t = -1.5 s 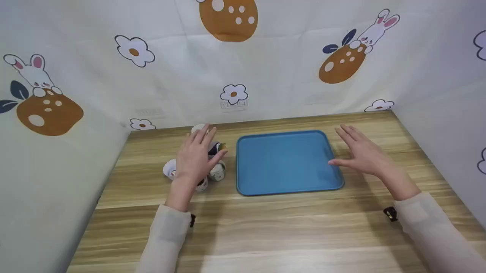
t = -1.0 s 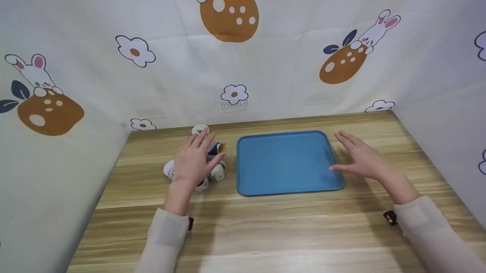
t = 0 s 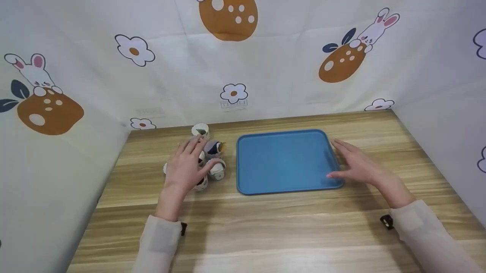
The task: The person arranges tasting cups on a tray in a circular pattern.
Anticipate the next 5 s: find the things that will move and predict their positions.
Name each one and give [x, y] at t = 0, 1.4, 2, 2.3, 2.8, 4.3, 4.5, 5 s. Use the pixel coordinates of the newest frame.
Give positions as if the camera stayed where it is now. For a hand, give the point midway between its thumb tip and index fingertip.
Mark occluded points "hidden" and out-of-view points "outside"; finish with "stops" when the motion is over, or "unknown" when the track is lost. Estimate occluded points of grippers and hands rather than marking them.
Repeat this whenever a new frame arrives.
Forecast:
white paper cup with pale contents: [167, 169] [167, 169] [167, 169] [167, 169] [167, 169] [167, 169] [167, 169] [177, 167]
left hand: [210, 151] [191, 155] [187, 155] [186, 155] [183, 156] [172, 160] stops
right hand: [327, 161] [326, 166] [326, 169] stops

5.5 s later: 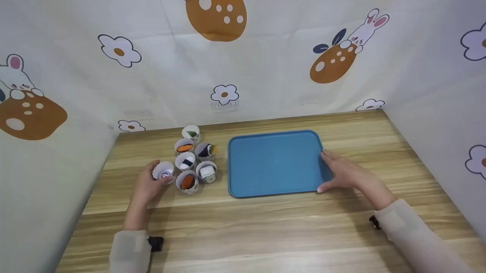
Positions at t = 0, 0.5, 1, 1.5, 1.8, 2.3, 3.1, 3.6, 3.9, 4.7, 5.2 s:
white paper cup with pale contents: [164, 172] [164, 173] [165, 172] [164, 170] [164, 168] [163, 164] [164, 158] [173, 152] [177, 149] [189, 147] [196, 144]
left hand: [161, 171] [162, 173] [162, 171] [161, 169] [160, 167] [158, 164] [160, 156] [169, 151] [174, 149] [186, 145] [193, 144]

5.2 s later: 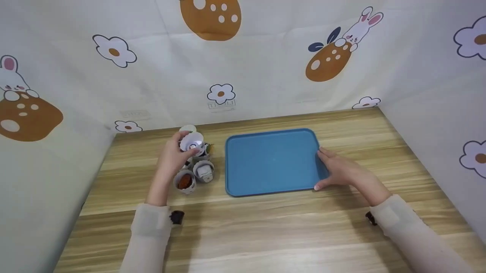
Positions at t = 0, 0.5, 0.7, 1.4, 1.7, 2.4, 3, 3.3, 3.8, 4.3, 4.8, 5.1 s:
white paper cup with pale contents: [192, 143] [201, 141] [205, 139] [217, 137] [223, 136] [238, 133] [250, 132] [256, 131] [261, 131] [267, 132] [270, 134] [272, 136]
left hand: [190, 143] [199, 139] [203, 138] [215, 135] [222, 134] [237, 133] [249, 132] [254, 131] [260, 131] [265, 131] [268, 133] [270, 134]

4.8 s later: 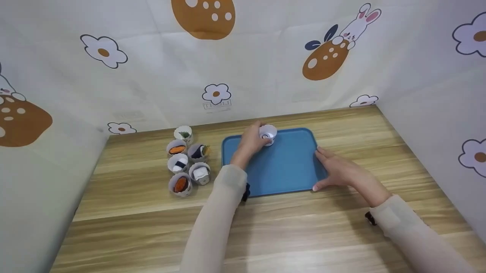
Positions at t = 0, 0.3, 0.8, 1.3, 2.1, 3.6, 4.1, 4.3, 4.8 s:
left hand: [265, 134] [267, 135] [267, 135] [266, 131] [267, 127] [256, 136] [247, 139] [243, 140] [231, 143]

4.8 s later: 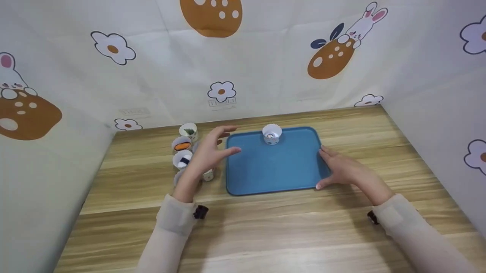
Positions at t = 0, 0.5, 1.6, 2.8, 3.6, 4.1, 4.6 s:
left hand: [235, 140] [218, 146] [189, 161] [177, 175] [180, 179] [182, 180] [184, 182]

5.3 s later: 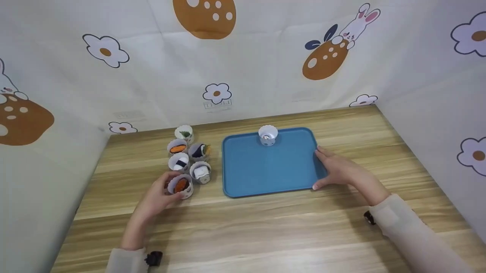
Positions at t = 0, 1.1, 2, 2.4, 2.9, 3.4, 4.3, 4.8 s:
paper cup with red roe sushi: [181, 187] [183, 183] [189, 182] [193, 181] [202, 180] [208, 180] [220, 179] [230, 176]
left hand: [179, 186] [182, 183] [187, 181] [192, 181] [201, 180] [207, 180] [219, 178] [229, 176]

